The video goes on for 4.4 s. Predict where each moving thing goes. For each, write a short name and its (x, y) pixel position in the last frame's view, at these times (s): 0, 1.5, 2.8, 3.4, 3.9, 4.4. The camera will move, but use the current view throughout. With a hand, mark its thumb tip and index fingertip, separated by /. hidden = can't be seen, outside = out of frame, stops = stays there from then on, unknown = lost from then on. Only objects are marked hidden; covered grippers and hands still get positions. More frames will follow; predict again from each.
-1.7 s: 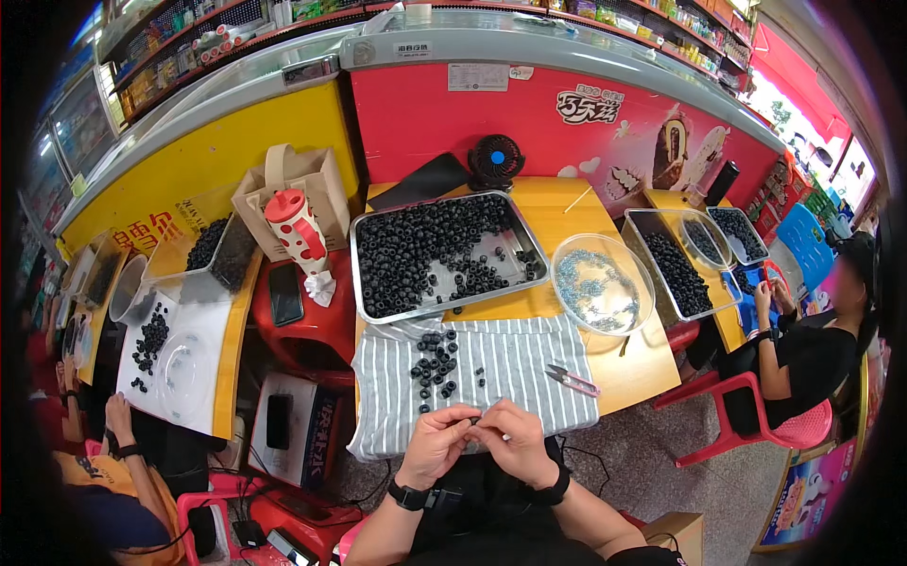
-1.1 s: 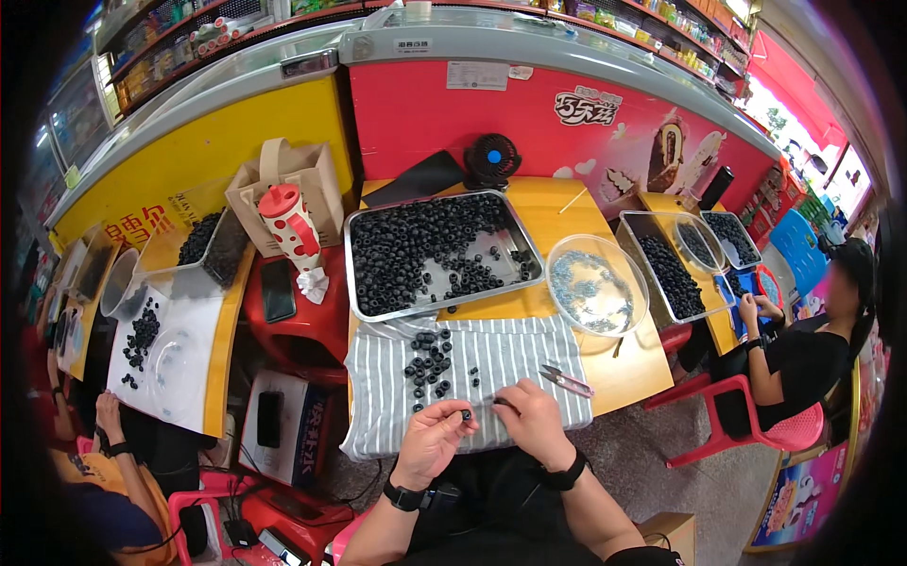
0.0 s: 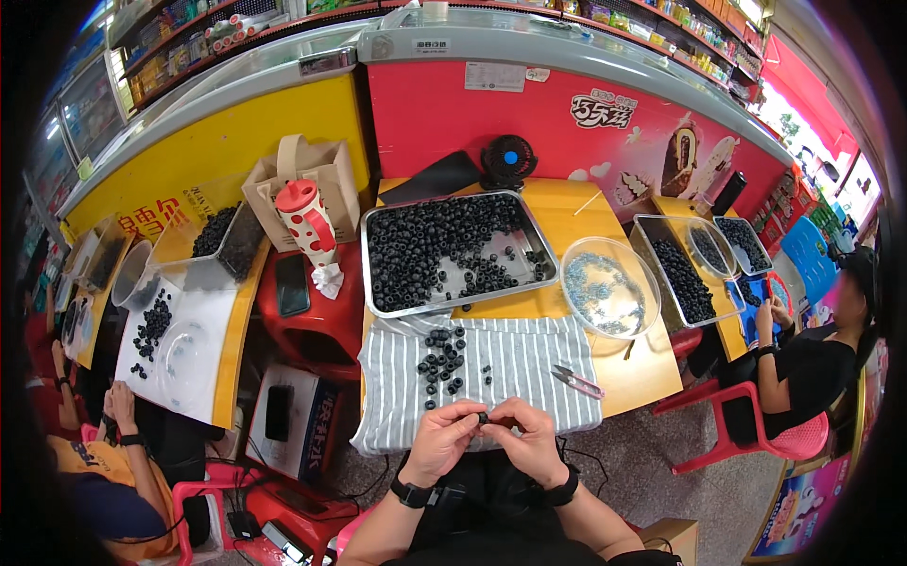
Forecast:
small black plastic insert: (488, 379) (488, 379) (483, 382) (494, 384) (504, 387) (514, 389)
right hand: (488, 428)/(492, 420) (629, 341)/(634, 324) (490, 380)/(493, 379) (487, 414)/(491, 409) (486, 422)/(487, 417) (526, 382)/(523, 377)

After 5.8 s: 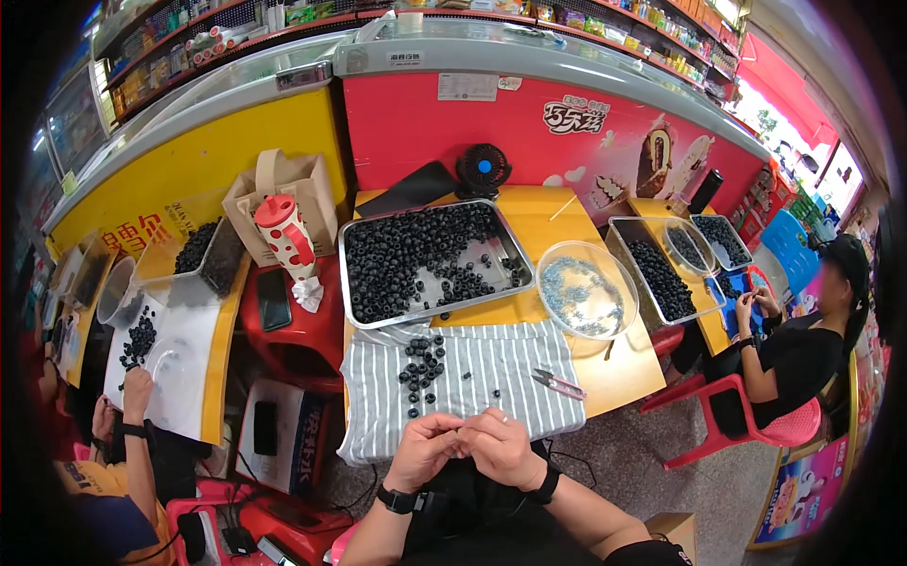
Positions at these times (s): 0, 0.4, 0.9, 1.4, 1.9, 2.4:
black plastic ring: hidden (457, 430) (466, 427) (469, 430) (468, 436) (470, 443)
right hand: (468, 442)/(463, 435) (466, 432)/(468, 431) (503, 397)/(504, 393) (479, 436)/(482, 431) (477, 444)/(482, 439) (474, 453)/(468, 436)

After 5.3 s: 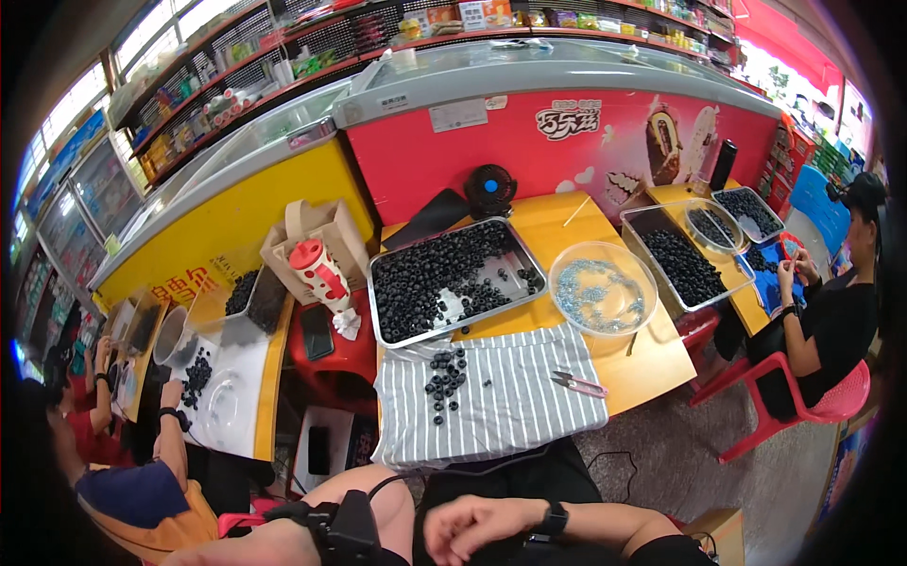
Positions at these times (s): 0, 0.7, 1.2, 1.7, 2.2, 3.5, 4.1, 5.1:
black plastic ring: (453, 406) (473, 429) (487, 446) (486, 440) (485, 440) (475, 435) (482, 437) (484, 445)
right hand: (461, 543)/(434, 535) (463, 410)/(467, 404) (499, 445)/(497, 431) (577, 371)/(581, 367) (501, 441)/(506, 436) (487, 451)/(480, 441) (505, 382)/(502, 373) (490, 452)/(489, 450)

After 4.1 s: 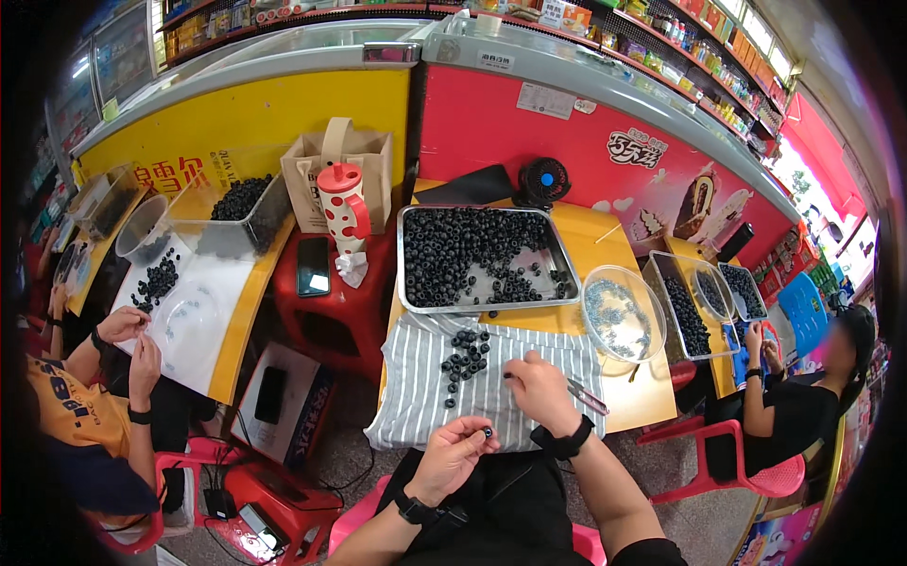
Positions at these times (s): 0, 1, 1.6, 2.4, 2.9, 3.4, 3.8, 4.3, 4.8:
black plastic ring: (488, 432) (489, 440) (479, 454) (477, 450) hidden hidden hidden hidden hidden
black plastic ring: (449, 403) (449, 403) (449, 403) (449, 403) (449, 403) (471, 426) (490, 445) (498, 413) (505, 411)
left hand: (479, 434)/(488, 423) (480, 443)/(490, 431) (475, 453)/(483, 421) (469, 452)/(482, 429) (481, 445)/(496, 429) (477, 451)/(491, 451) (471, 446)/(478, 435) (489, 406)/(501, 408) (496, 404)/(506, 406)
right hand: (514, 379)/(512, 369) (494, 448)/(495, 446) (482, 467)/(474, 446) (492, 459)/(489, 446) (687, 342)/(693, 333) (457, 410)/(457, 401) (486, 446)/(492, 438) (589, 375)/(592, 370) (593, 344)/(591, 328)

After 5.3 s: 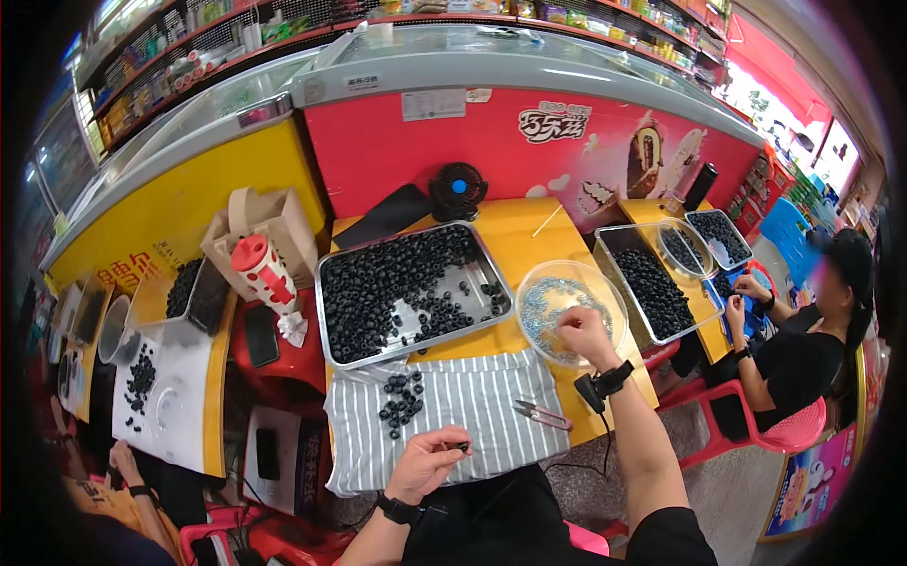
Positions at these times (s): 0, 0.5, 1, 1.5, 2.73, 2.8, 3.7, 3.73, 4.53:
black plastic ring: (463, 446) (461, 449) (450, 443) (449, 441) (453, 441) (453, 441) (461, 446) (461, 448) (417, 458)
pinch of tiny blue parts: (558, 331) (467, 406) (457, 413) (457, 413) (457, 413) (457, 413) (457, 413) (457, 413) hidden
left hand: (460, 455)/(464, 439) (456, 450)/(465, 439) (443, 437)/(456, 434) (441, 436)/(453, 433) (444, 439)/(458, 433) (444, 439)/(457, 433) (457, 449)/(466, 436) (458, 450)/(467, 439) (412, 460)/(422, 448)
right hand: (563, 329)/(558, 324) (481, 408)/(467, 394) (501, 416)/(496, 409) (475, 424)/(477, 417) (489, 426)/(486, 423) (489, 427)/(488, 424) (471, 450)/(473, 447) (471, 450)/(473, 447) (441, 402)/(441, 394)

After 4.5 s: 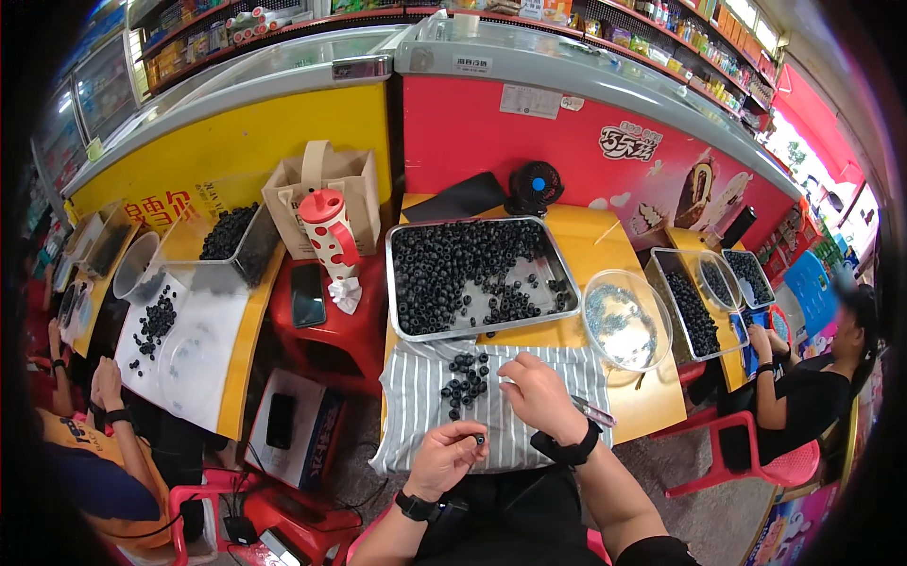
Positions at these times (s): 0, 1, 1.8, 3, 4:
right hand: (507, 386)/(508, 378) (445, 328)/(441, 321) (468, 308)/(467, 305) (440, 323)/(454, 317) (464, 304)/(477, 309)

